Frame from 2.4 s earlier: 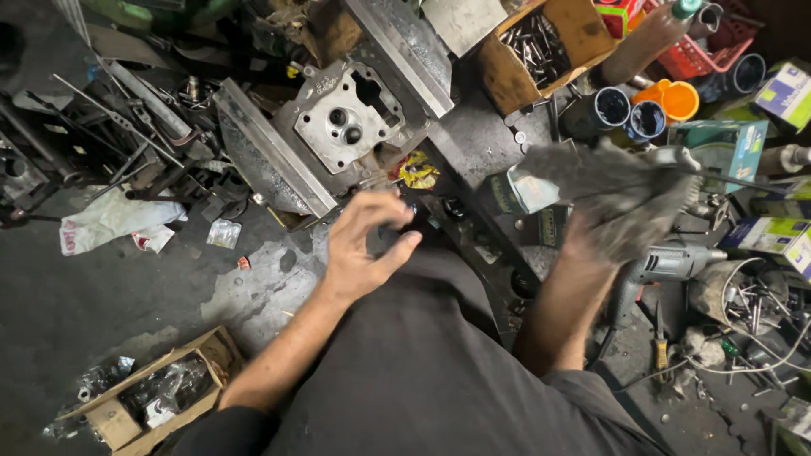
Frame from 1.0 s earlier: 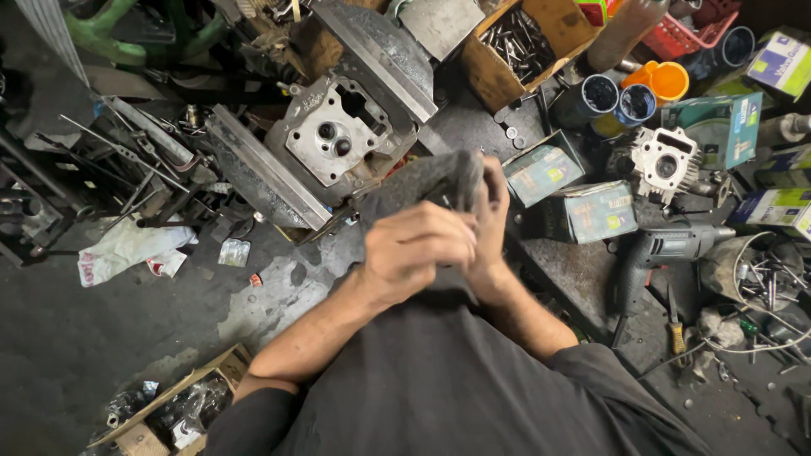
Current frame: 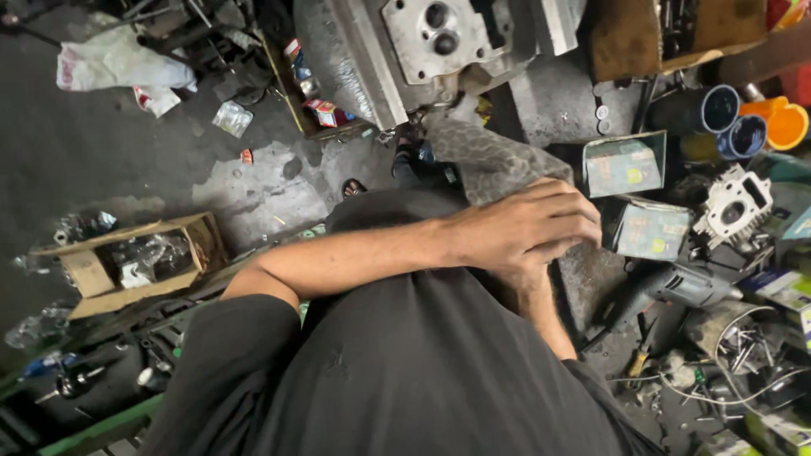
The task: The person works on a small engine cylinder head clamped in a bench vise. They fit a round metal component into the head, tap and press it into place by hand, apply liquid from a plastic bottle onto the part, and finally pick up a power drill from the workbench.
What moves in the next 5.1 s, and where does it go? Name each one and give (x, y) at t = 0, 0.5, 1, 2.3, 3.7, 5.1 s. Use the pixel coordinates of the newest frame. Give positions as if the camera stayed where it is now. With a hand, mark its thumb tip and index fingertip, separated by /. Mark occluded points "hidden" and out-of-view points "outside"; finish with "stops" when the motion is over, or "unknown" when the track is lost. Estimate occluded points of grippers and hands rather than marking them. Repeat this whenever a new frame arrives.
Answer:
dirty grey rag: (494, 161) (466, 176) (441, 206) (375, 206) (361, 210) (497, 201)
metal engine valve: hidden hidden hidden hidden (282, 285) outside
left hand: (568, 250)/(593, 239) (444, 239)/(452, 232) (340, 249)/(338, 244) (364, 261)/(354, 257) (302, 302)/(293, 327) outside
right hand: (486, 224)/(506, 195) (499, 186)/(486, 170) (404, 197)/(404, 194) (365, 194)/(369, 191) (338, 231)/(327, 222) (500, 217)/(504, 204)

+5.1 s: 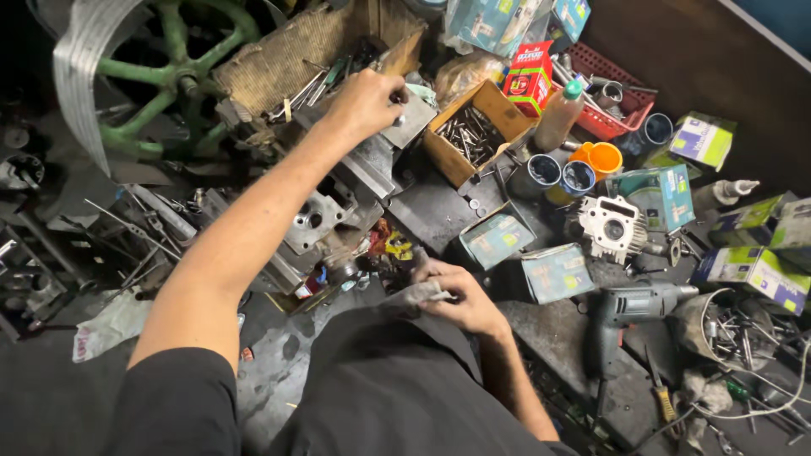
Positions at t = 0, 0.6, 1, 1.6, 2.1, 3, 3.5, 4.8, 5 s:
dirty grey rag: (413, 296) (369, 302) (378, 235) (361, 198) (345, 216) (384, 271) (340, 209) (389, 297) (364, 244)
left hand: (403, 104)/(405, 91) (344, 314)/(336, 301) (262, 245)/(257, 241) (271, 222)/(264, 220) (275, 223)/(269, 224) (278, 225)/(270, 225) stops
right hand: (422, 308)/(420, 296) (425, 321)/(427, 298) (377, 238)/(359, 210) (373, 208)/(342, 193) (364, 214)/(336, 205) (370, 248)/(379, 241) (348, 243)/(338, 210) (374, 262)/(362, 276) (364, 218)/(346, 229)

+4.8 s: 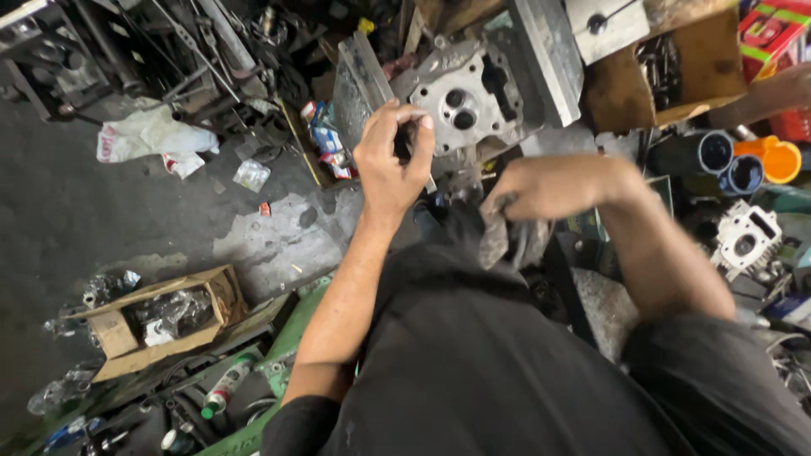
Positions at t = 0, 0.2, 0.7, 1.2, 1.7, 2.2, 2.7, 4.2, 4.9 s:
dirty grey rag: (507, 238) (513, 174) (460, 123) (477, 118) (462, 112) (525, 171) (519, 180) (470, 205) (529, 203)
left hand: (426, 118)/(417, 117) (424, 118)/(415, 117) (425, 118)/(416, 115) (425, 119)/(416, 115) (423, 119)/(416, 115) (424, 119)/(417, 115) (425, 116)/(418, 112) (437, 129)/(434, 122) (450, 148)/(450, 148)
right hand: (507, 196)/(481, 203) (530, 145)/(498, 148) (470, 145)/(457, 130) (487, 142)/(472, 110) (500, 128)/(477, 106) (529, 129)/(509, 110) (517, 123)/(500, 102) (481, 216)/(478, 208) (539, 209)/(531, 201)

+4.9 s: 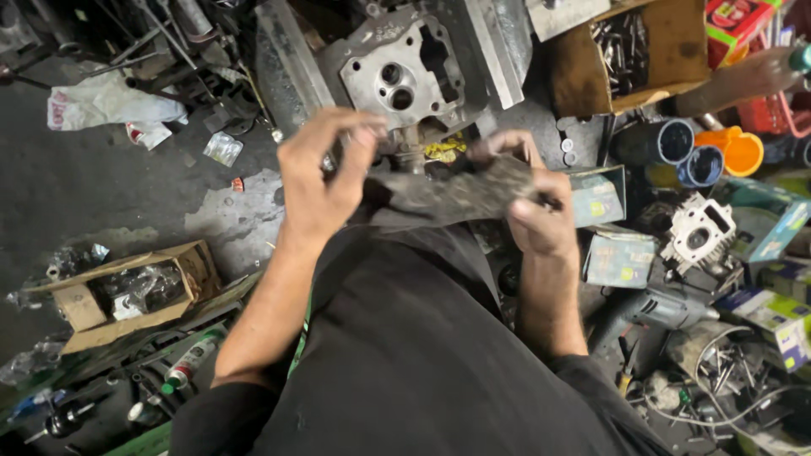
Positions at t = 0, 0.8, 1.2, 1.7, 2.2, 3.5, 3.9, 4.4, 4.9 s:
dirty grey rag: (463, 194) (419, 108) (421, 108) (434, 94) (452, 116) (409, 107) (404, 104) (477, 234) (419, 171)
left hand: (369, 134)/(373, 133) (360, 71)/(357, 67) (363, 73)/(357, 68) (365, 77)/(357, 70) stops
right hand: (471, 200)/(466, 191) (414, 136)/(421, 111) (417, 133)/(427, 105) (416, 133)/(424, 97) (442, 129)/(435, 109) (432, 130)/(406, 103) (431, 134)/(406, 98) (439, 171)/(440, 160) (432, 153)/(422, 153)

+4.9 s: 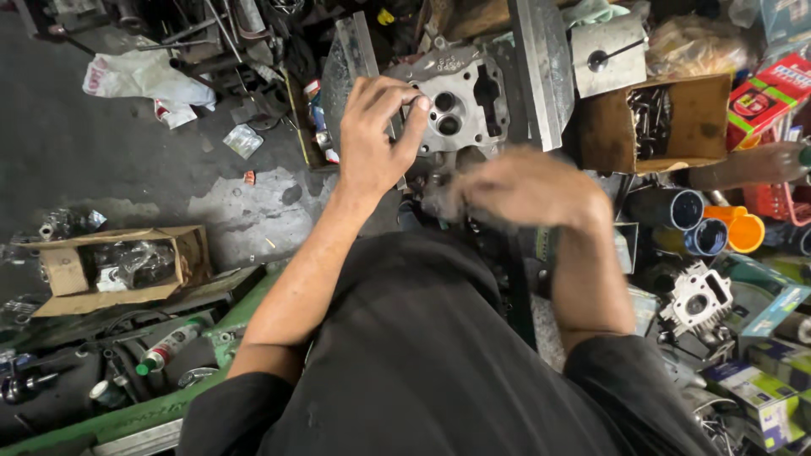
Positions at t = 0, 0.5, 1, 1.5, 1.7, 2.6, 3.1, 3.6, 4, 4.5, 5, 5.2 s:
dirty grey rag: (446, 196) (446, 124) (453, 122) (461, 120) (447, 170) (465, 137) (548, 223) (573, 183) stops
metal engine valve: (610, 54) (610, 54) (610, 54) (610, 54) (610, 54) (610, 54) (610, 54) (610, 54) (617, 98) (458, 110) (452, 117) (450, 122)
left hand: (423, 102)/(417, 101) (427, 103)/(420, 100) (430, 109)/(424, 104) (425, 105)/(418, 101) (424, 105)/(417, 103) (398, 95)/(396, 92) (404, 103)/(397, 103) (392, 111)/(391, 109) (361, 226)/(373, 230) (417, 201)/(413, 182) (429, 196)/(424, 177) (428, 194)/(424, 177)
right hand: (468, 182)/(456, 180) (444, 162)/(442, 153) (458, 154)/(455, 118) (458, 147)/(462, 124) (452, 164)/(469, 140) (477, 166)/(472, 128) (579, 209)/(562, 193) (602, 54)/(634, 43) (621, 90)/(641, 96) (457, 115)/(474, 89) (457, 118)/(467, 91) (455, 118)/(467, 93)

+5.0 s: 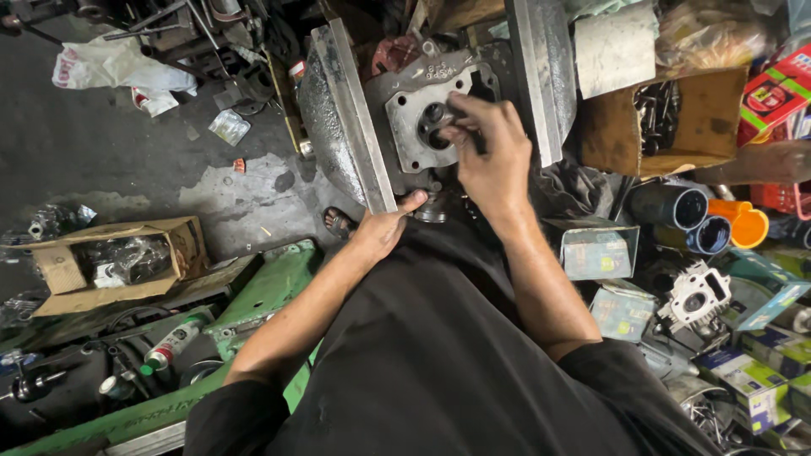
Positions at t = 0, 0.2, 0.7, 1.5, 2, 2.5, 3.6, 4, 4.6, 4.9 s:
left hand: (423, 198)/(417, 178) (421, 196)/(417, 176) (423, 193)/(418, 168) (424, 183)/(421, 164) (427, 182)/(430, 161) (427, 174)/(428, 163) (427, 176)/(424, 171) (429, 180)/(427, 166) (428, 180)/(435, 172) (432, 180)/(436, 174)
right hand: (449, 126)/(460, 99) (447, 126)/(460, 101) (454, 140)/(437, 108) (448, 167)/(442, 127) (445, 160)/(445, 127) (441, 158)/(444, 125) (455, 174)/(449, 131) (438, 161)/(441, 125) (468, 150)/(457, 122) (474, 148)/(456, 107)

